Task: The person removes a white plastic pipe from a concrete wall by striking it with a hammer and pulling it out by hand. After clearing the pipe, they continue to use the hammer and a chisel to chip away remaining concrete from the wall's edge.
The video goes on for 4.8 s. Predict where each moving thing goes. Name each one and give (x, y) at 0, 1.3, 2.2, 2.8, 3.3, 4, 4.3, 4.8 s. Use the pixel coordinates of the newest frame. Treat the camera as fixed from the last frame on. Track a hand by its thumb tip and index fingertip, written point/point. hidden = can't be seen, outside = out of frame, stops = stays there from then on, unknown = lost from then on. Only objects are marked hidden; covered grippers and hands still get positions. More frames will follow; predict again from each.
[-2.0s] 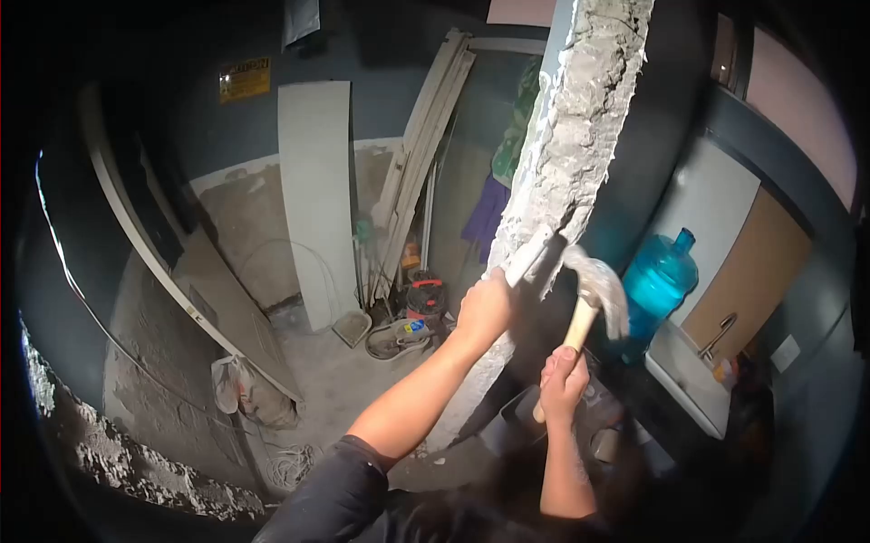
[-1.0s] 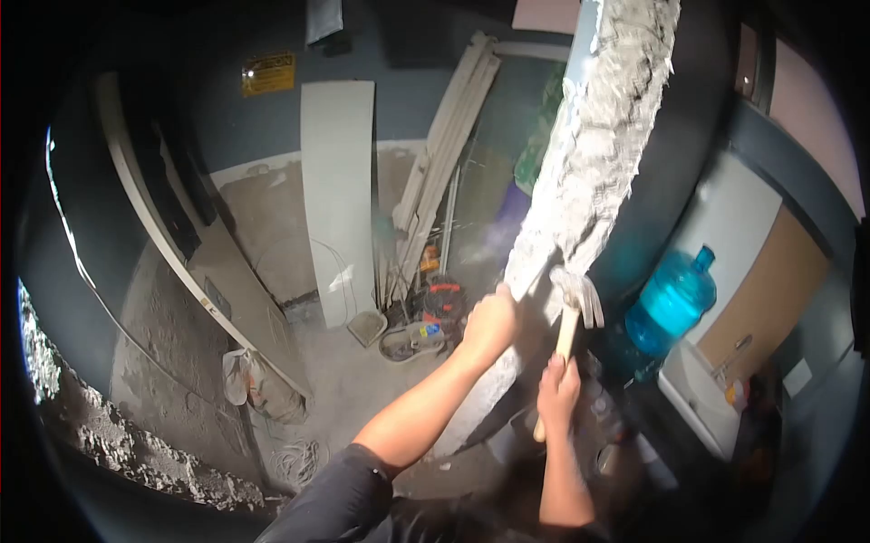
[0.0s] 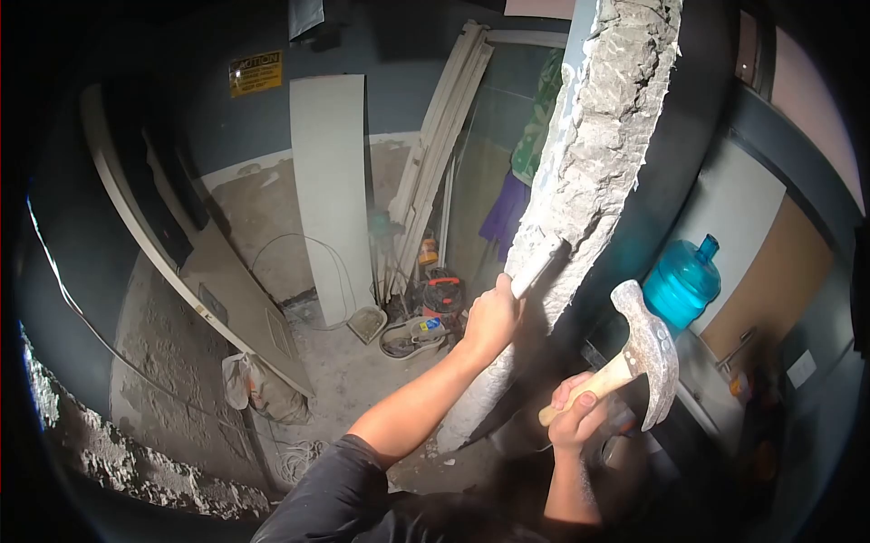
claw hammer with wooden handle: (616, 372) (601, 325) (644, 275) (583, 225) (601, 230) (653, 169) (589, 243) (592, 236)
white rod-shaped chisel: (530, 269) (541, 291) (515, 247) (522, 244) stops
left hand: (521, 300)/(505, 291) (545, 323)/(525, 317) (509, 260)/(503, 273) (521, 270)/(506, 283) (526, 263)/(504, 284) (526, 267)/(507, 283) (523, 270)/(503, 282) (523, 284)/(499, 281)
right hand: (589, 390)/(571, 389) (577, 360)/(565, 362) (650, 329)/(652, 347) (624, 264)/(643, 257) (631, 269)/(650, 262) (649, 221)/(662, 207) (617, 274)/(633, 263) (620, 270)/(636, 265)

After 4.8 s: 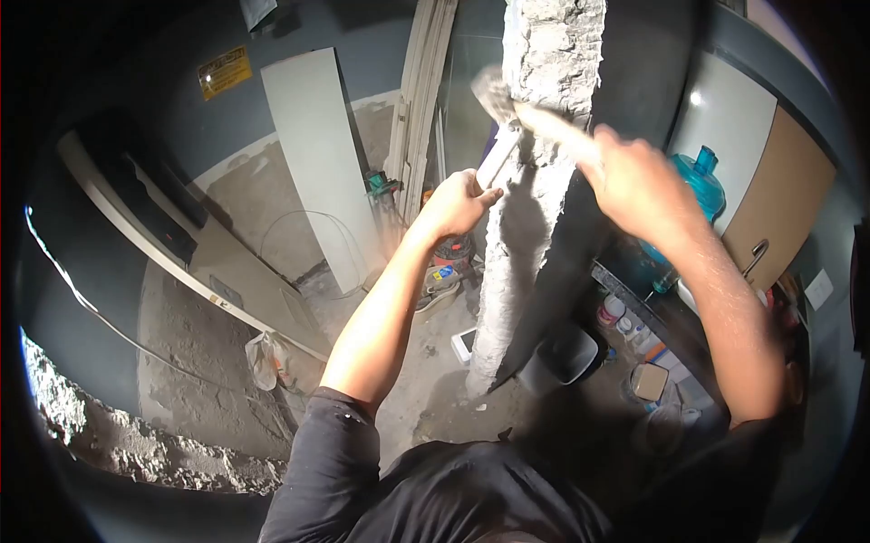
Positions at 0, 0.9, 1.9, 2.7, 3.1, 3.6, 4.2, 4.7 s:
claw hammer with wooden handle: (552, 126) (644, 246) (570, 221) (614, 189) (605, 307) (660, 302) (705, 293) (596, 286)
white rod-shaped chisel: (496, 159) (493, 232) (513, 192) (533, 235) (530, 221) (530, 201) (531, 203) (503, 304)
left hand: (502, 193)/(480, 196) (483, 261)/(468, 252) (518, 207)/(511, 210) (531, 259)/(522, 255) (520, 244)/(512, 231) (537, 220)/(522, 229) (537, 230)/(521, 234) (431, 463)/(424, 452)
right hand: (586, 153)/(605, 150) (636, 276)/(624, 292) (559, 244)/(568, 257) (601, 230)/(592, 247) (606, 327)/(578, 343) (655, 317)/(617, 308) (692, 311)/(656, 276) (602, 309)/(586, 321)

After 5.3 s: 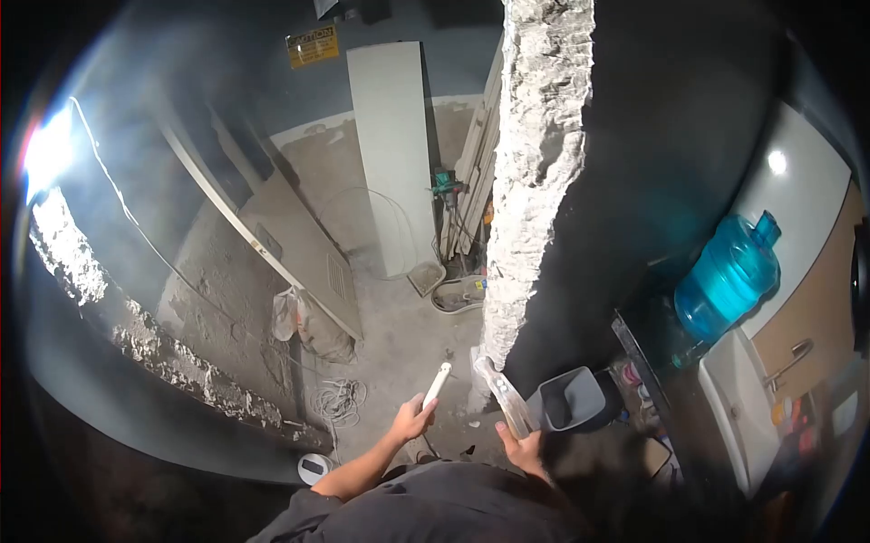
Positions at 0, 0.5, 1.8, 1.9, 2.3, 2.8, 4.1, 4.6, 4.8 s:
claw hammer with wooden handle: (511, 405) (534, 431) (553, 363) (549, 359) (541, 278) (557, 279) (407, 68) (446, 144) (329, 13)
white rod-shaped chisel: (435, 388) (444, 368) (498, 189) (496, 186) (502, 185) (508, 190) (471, 167) (481, 161) (482, 159)
left hand: (437, 403)/(429, 411) (447, 387)/(439, 384) (477, 213)/(473, 206) (479, 211)/(472, 206) (483, 215)/(467, 211) (484, 221)/(471, 214) (462, 192)/(456, 196) (455, 192)/(452, 188) (452, 192)/(454, 189)
right hand: (498, 427)/(503, 416) (508, 448)/(514, 451) (495, 390)/(496, 389) (496, 384)/(495, 379) (503, 307)/(507, 312) (521, 313)/(528, 321) (400, 135)/(443, 149) (443, 201)/(468, 210) (324, 95)/(357, 96)

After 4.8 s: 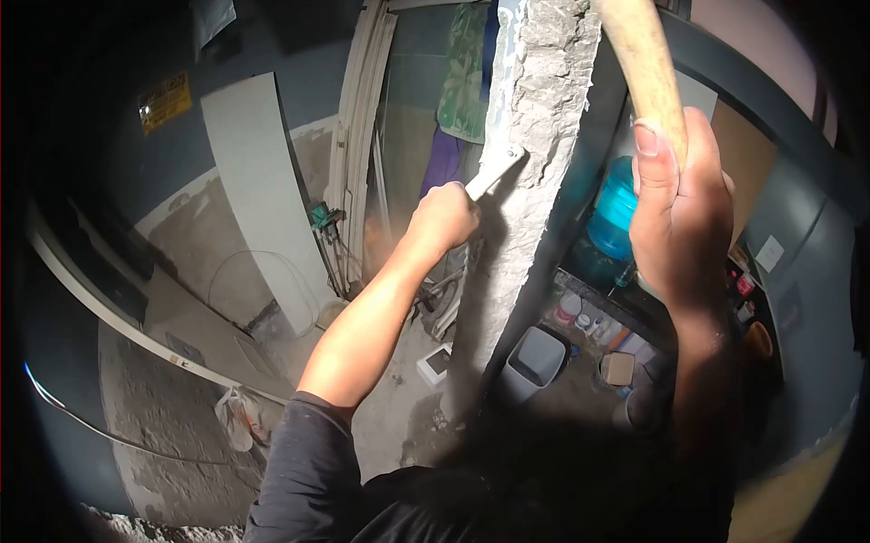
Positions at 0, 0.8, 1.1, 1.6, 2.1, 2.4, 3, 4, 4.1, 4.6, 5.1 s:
claw hammer with wooden handle: (647, 61) (583, 182) (645, 269) (625, 211) (622, 69) (548, 89) (591, 45) (612, 62) (590, 102) (631, 52) (679, 49)
white rod-shaped chisel: (491, 172) (490, 177) (452, 257) (496, 178) (485, 165) (488, 165) (492, 162) (497, 170) stops
left hand: (471, 210)/(460, 207) (470, 211)/(459, 211) (466, 278)/(454, 280) (497, 211)/(490, 208) (475, 191)/(469, 187) (480, 199)/(472, 196) (480, 196)/(468, 198) (489, 206)/(471, 209) stops
right hand: (628, 135)/(642, 145) (596, 229)/(611, 233) (637, 302)/(631, 307) (631, 261)/(640, 278) (630, 141)/(636, 155) (583, 150)/(604, 158) (585, 127)/(611, 120) (618, 137)/(652, 136) (605, 174)/(628, 169) (636, 133)/(661, 140) (661, 110)/(669, 128)

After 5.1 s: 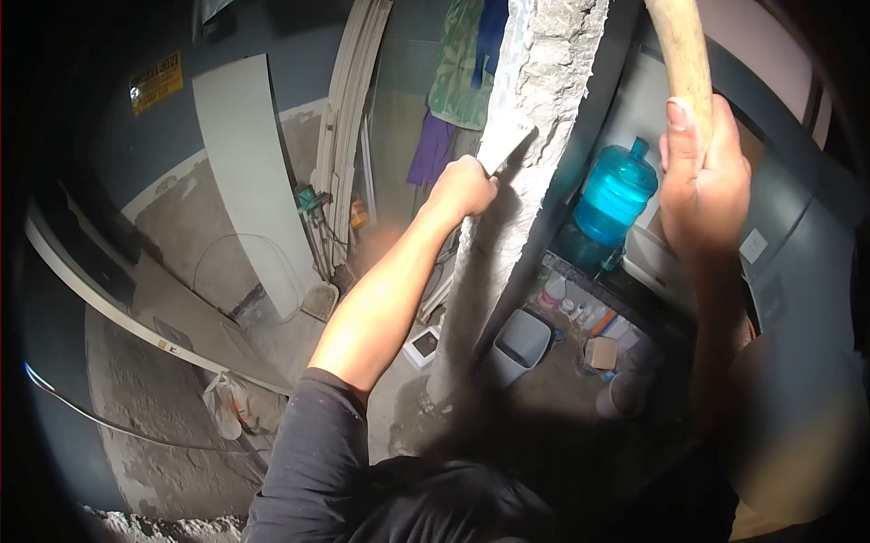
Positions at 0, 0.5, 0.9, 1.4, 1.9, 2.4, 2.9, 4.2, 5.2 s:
claw hammer with wooden handle: (684, 52) (688, 31) (581, 102) (590, 86) (565, 149) (754, 322) (646, 230) (565, 155) (579, 330)
white rod-shaped chisel: (500, 147) (502, 147) (505, 147) (503, 148) (498, 160) (386, 210) (484, 159) (489, 157) (453, 352)
left hand: (494, 182)/(476, 182) (493, 184)/(477, 182) (493, 184)/(475, 181) (493, 182)/(477, 182) (484, 194)/(472, 192) (411, 233)/(412, 225) (481, 176)/(469, 189) (481, 187)/(465, 186) (466, 366)/(451, 373)
right hand: (667, 98)/(671, 113) (675, 85)/(677, 89) (611, 158)/(634, 161) (616, 148)/(637, 156) (591, 192)/(610, 188) (719, 355)/(719, 353) (635, 265)/(627, 278) (578, 190)/(601, 194) (572, 345)/(571, 329)

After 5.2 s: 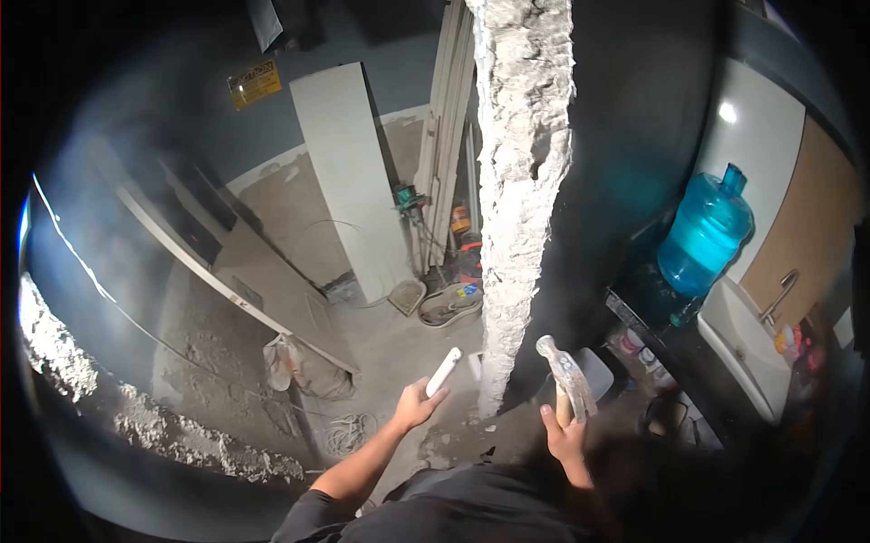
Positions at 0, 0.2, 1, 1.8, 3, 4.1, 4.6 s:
claw hammer with wooden handle: (564, 394) (547, 395) (566, 399) (593, 333) (560, 272) (609, 357) (587, 366)
white rod-shaped chisel: (440, 373) (433, 373) (427, 434) (506, 228) (509, 223) (522, 202) (508, 194)
left hand: (446, 391)/(434, 392) (446, 391)/(439, 400) (432, 449)/(418, 447) (504, 254)/(494, 247) (509, 248)/(500, 247) (513, 231)/(503, 226) (492, 224)/(485, 211)
right hand: (546, 408)/(557, 390) (532, 417)/(538, 427) (555, 419)/(557, 421) (599, 363)/(570, 371) (553, 299)/(542, 315) (611, 380)/(592, 390) (574, 390)/(557, 398)

